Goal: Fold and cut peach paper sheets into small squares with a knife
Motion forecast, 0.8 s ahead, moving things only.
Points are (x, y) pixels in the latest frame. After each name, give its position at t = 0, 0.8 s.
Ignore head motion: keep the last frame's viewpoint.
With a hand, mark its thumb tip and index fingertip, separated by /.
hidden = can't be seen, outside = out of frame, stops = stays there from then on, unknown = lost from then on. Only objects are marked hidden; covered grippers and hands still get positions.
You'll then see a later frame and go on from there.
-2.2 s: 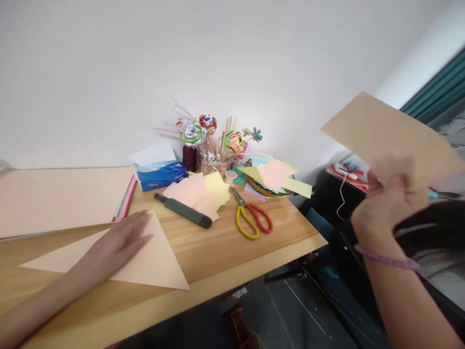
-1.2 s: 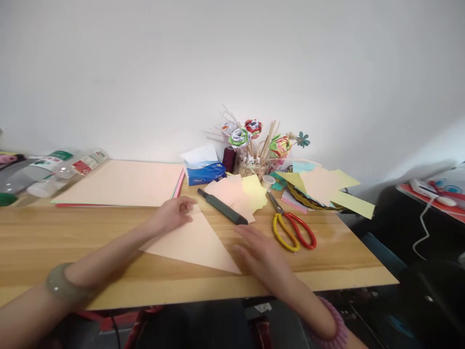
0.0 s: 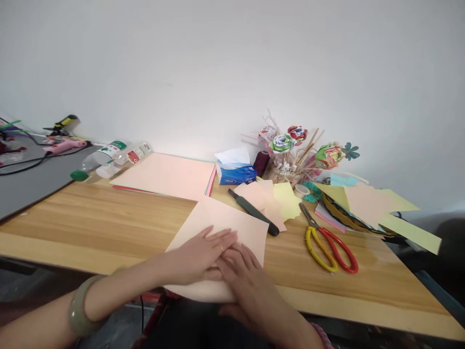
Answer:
folded peach paper sheet: (218, 247) (226, 284)
left hand: (229, 278)/(239, 239) (184, 254)/(203, 233)
right hand: (217, 319)/(211, 259) outside/(227, 290)

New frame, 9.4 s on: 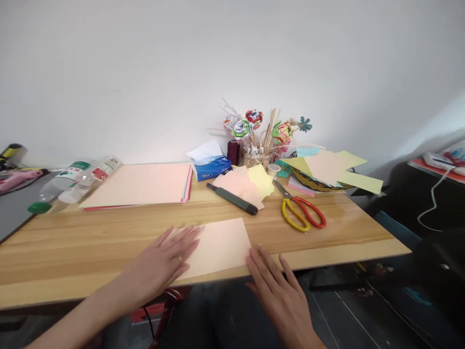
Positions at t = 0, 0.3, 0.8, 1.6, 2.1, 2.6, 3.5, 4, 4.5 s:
folded peach paper sheet: (209, 250) (204, 249) (205, 249) (204, 244) (204, 243) (205, 247) (209, 254) (215, 268) (213, 240)
left hand: (191, 266)/(206, 242) (252, 293)/(251, 265) (149, 297)/(169, 271) (209, 296)/(217, 266) (199, 295)/(212, 268) (198, 293)/(209, 270) (198, 306)/(209, 287) (194, 288)/(209, 274) (195, 252)/(191, 234)
right hand: (253, 275)/(247, 257) (256, 283)/(246, 259) (252, 273)/(245, 256) (203, 295)/(199, 265) (245, 279)/(239, 260) (252, 273)/(250, 261) (236, 312)/(230, 313) outside/(224, 320) (234, 244)/(232, 225)

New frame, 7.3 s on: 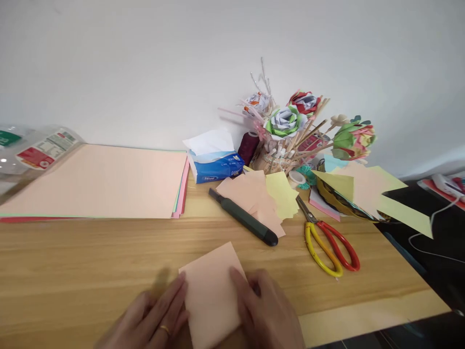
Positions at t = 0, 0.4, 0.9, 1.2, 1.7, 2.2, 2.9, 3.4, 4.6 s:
folded peach paper sheet: (213, 294) (216, 285) (219, 281) (219, 286) (205, 276) (206, 275) (206, 283) (201, 278) (200, 285)
left hand: (173, 322)/(193, 304) (175, 305)/(194, 284) (170, 307)/(189, 282) (169, 304)/(189, 281) outside/(187, 314) outside/(184, 315) outside/(184, 314) (161, 295)/(182, 272) (199, 294)/(202, 274)
right hand: (244, 290)/(230, 269) (239, 294)/(229, 271) outside/(211, 308) outside/(206, 316) (223, 327)/(226, 267) (245, 309)/(230, 282) (254, 336)/(233, 298) (206, 284)/(199, 249) (260, 265)/(252, 237)

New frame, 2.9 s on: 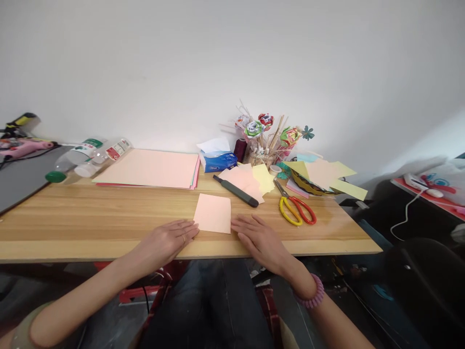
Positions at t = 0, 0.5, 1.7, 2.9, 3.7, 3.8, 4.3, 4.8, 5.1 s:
dark green utility knife: (237, 191) (237, 191) (236, 190) (266, 257) (251, 262) stops
left hand: (190, 241)/(200, 234) (189, 213)/(199, 210) (209, 218)/(210, 216) (227, 238)/(236, 215) (229, 227)/(236, 217) (230, 228)/(236, 217) (227, 229)/(237, 216) (227, 232)/(239, 223) (227, 230)/(236, 213)
right hand: (239, 235)/(228, 225) (213, 219)/(208, 204) (244, 208)/(241, 197) (285, 274)/(270, 249) (273, 284)/(254, 256) (272, 283)/(254, 255) (267, 284)/(252, 255) stops

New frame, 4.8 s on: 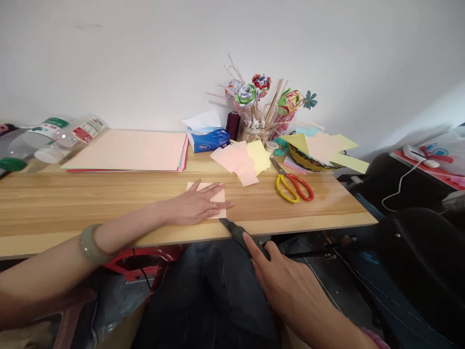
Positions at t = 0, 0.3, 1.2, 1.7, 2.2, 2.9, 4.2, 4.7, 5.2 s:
folded peach paper sheet: (207, 200) (207, 200) (207, 200) (207, 200) (207, 201) (206, 200) (189, 196) hidden hidden
dark green utility knife: (246, 241) (247, 241) (246, 234) (244, 225) (241, 212) (239, 188) (246, 223) (234, 238) (231, 244)
left hand: (220, 213)/(233, 204) (220, 212)/(230, 194) (219, 211)/(222, 188) unknown
right hand: (262, 263)/(247, 235) (262, 262)/(248, 235) (255, 252)/(243, 225) (251, 243)/(242, 216) (248, 227)/(240, 205) (247, 200)/(243, 183) (261, 238)/(250, 214) (253, 252)/(241, 231) (248, 259)/(234, 237)

